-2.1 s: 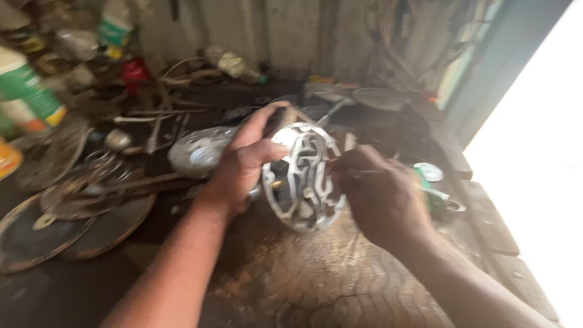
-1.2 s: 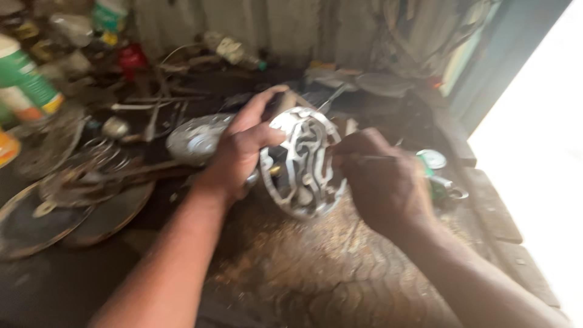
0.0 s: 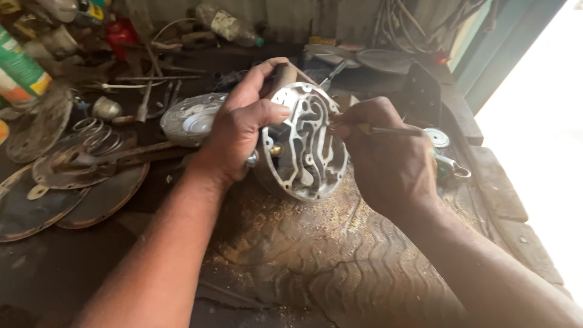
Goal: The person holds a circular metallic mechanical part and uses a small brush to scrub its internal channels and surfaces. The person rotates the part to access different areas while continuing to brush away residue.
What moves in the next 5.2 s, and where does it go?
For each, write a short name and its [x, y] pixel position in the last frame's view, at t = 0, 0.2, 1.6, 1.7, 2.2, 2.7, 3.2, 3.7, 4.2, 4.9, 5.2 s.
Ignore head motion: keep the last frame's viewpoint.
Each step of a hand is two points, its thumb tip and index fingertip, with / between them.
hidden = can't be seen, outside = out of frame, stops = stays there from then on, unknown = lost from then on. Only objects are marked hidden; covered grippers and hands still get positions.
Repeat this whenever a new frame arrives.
small thin metal brush: [375, 129] [376, 131] hidden hidden [382, 128] [364, 127] [376, 128] [372, 125] [363, 125] [379, 126] [378, 127]
right hand: [342, 130]/[334, 134] [346, 134]/[337, 141] [345, 129]/[337, 123] [362, 121]/[363, 118] [371, 125]/[357, 112] [344, 126]/[337, 127] [348, 134]/[340, 124] [352, 134]/[339, 142] [342, 131]/[335, 138] [341, 127]/[334, 135] [345, 145]/[333, 143]

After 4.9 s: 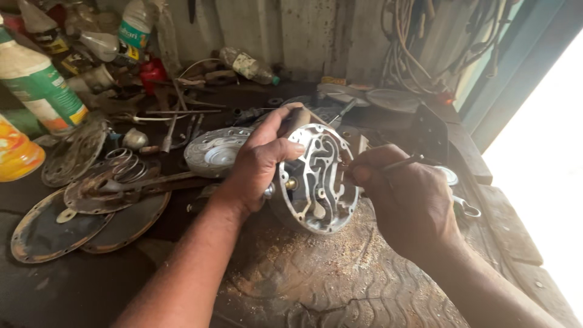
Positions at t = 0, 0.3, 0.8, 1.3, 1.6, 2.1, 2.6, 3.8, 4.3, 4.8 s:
small thin metal brush: [387, 168] [386, 168] [396, 157] [381, 160] [386, 158] [376, 168] [373, 170] [374, 165] [372, 172] [373, 176]
right hand: [353, 168]/[346, 174] [356, 184]/[345, 181] [369, 161]/[360, 157] [362, 167]/[356, 176] [371, 159]/[367, 167] [351, 171]/[346, 183] [352, 167]/[348, 188] [361, 165]/[356, 179] [351, 160]/[346, 176] [340, 170]/[342, 186]

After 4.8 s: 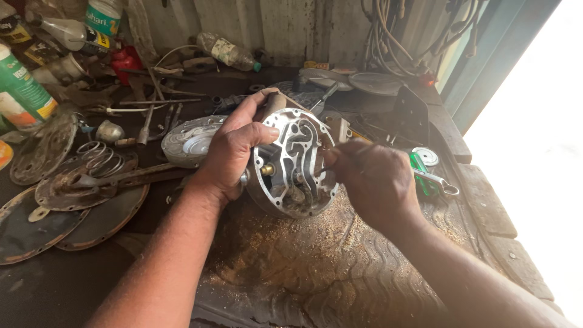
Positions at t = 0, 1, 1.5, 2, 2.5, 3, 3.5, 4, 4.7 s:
small thin metal brush: [355, 157] [341, 190] [337, 190] [338, 192] [339, 189] [335, 186] [345, 175] [351, 171] [356, 174]
left hand: [268, 133]/[278, 92] [264, 129]/[277, 93] [265, 127]/[279, 91] [262, 129]/[274, 92] [264, 130]/[277, 94] [266, 130]/[274, 92] [264, 129]/[276, 93] [266, 129]/[276, 93] [262, 110]/[257, 96]
right hand: [322, 151]/[325, 168] [317, 180]/[313, 170] [315, 176]/[307, 166] [315, 177]/[307, 173] [317, 175]/[309, 171] [318, 171]/[309, 164] [319, 166]/[312, 156] [323, 167]/[323, 161] [329, 166]/[327, 154]

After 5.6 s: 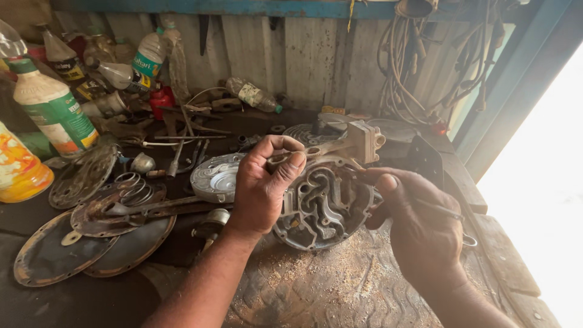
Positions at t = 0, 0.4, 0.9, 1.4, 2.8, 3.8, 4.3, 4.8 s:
round metal housing with channels: [321, 202] [318, 200] [314, 199] [319, 198] [316, 195] [330, 206] [349, 205] [362, 204]
small thin metal brush: [406, 196] [401, 205] [394, 213] [390, 212] [385, 214] [434, 200] [435, 213] [435, 212]
left hand: [301, 159]/[301, 154] [296, 153]/[302, 149] [287, 147]/[296, 144] [296, 150]/[305, 145] [292, 144]/[300, 143] [335, 180]/[328, 161] [353, 215]/[348, 184] [360, 211]/[354, 178]
right hand: [382, 176]/[371, 172] [378, 182]/[368, 181] [368, 195]/[356, 197] [366, 199]/[359, 201] [360, 206]/[357, 206] [400, 185]/[396, 185] [402, 198]/[395, 193] [404, 196]/[399, 196]

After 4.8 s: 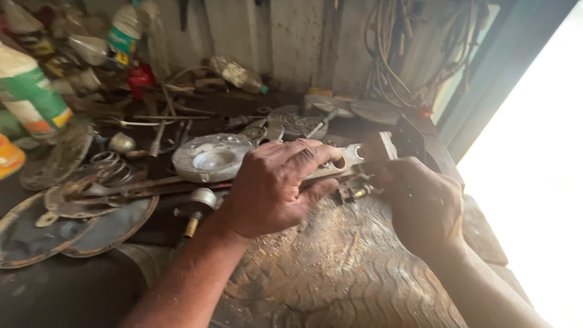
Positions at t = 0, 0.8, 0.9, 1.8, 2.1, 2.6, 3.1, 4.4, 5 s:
round metal housing with channels: [343, 179] [295, 176] [297, 176] [301, 179] [302, 184] [306, 183] [309, 188] [329, 169] [329, 168]
small thin metal brush: [414, 185] [378, 181] [378, 184] [375, 171] [376, 171] [395, 171] [390, 169] [373, 178] [375, 175]
left hand: [341, 186]/[335, 153] [268, 123]/[274, 124] [270, 124]/[277, 123] [288, 133]/[292, 132] [290, 139]/[295, 135] [291, 142]/[296, 136] [299, 147]/[305, 139] [317, 167]/[312, 122] [313, 213]/[318, 144]
right hand: [385, 171]/[380, 171] [352, 188]/[356, 185] [350, 187]/[354, 171] [350, 175]/[344, 184] [358, 176]/[355, 192] [362, 168]/[359, 186] [361, 169]/[365, 175] [354, 180]/[348, 175] [356, 173]/[351, 162]

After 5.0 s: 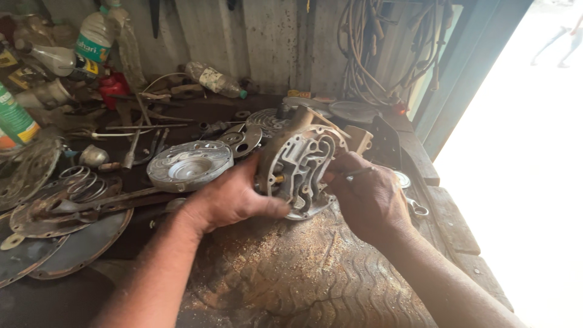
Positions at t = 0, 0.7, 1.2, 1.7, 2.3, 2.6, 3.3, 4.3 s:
round metal housing with channels: [304, 171] [315, 152] [301, 150] [285, 154] [269, 153] [270, 169] [292, 168] [291, 169]
small thin metal brush: [349, 177] [344, 172] [337, 194] [320, 197] [366, 178] [354, 195] [337, 194] [354, 189]
left hand: [288, 217]/[293, 148] [287, 165]/[297, 155] [261, 134]/[275, 130] [244, 123]/[254, 129] [227, 122]/[233, 117] [241, 128]/[248, 132] [276, 156]/[266, 123] [280, 156]/[267, 121]
right hand: [331, 175]/[326, 165] [327, 172]/[326, 169] [316, 192]/[310, 182] [301, 200]/[297, 190] [333, 178]/[327, 177] [331, 201]/[334, 199] [309, 197]/[313, 189] [320, 194]/[325, 188]

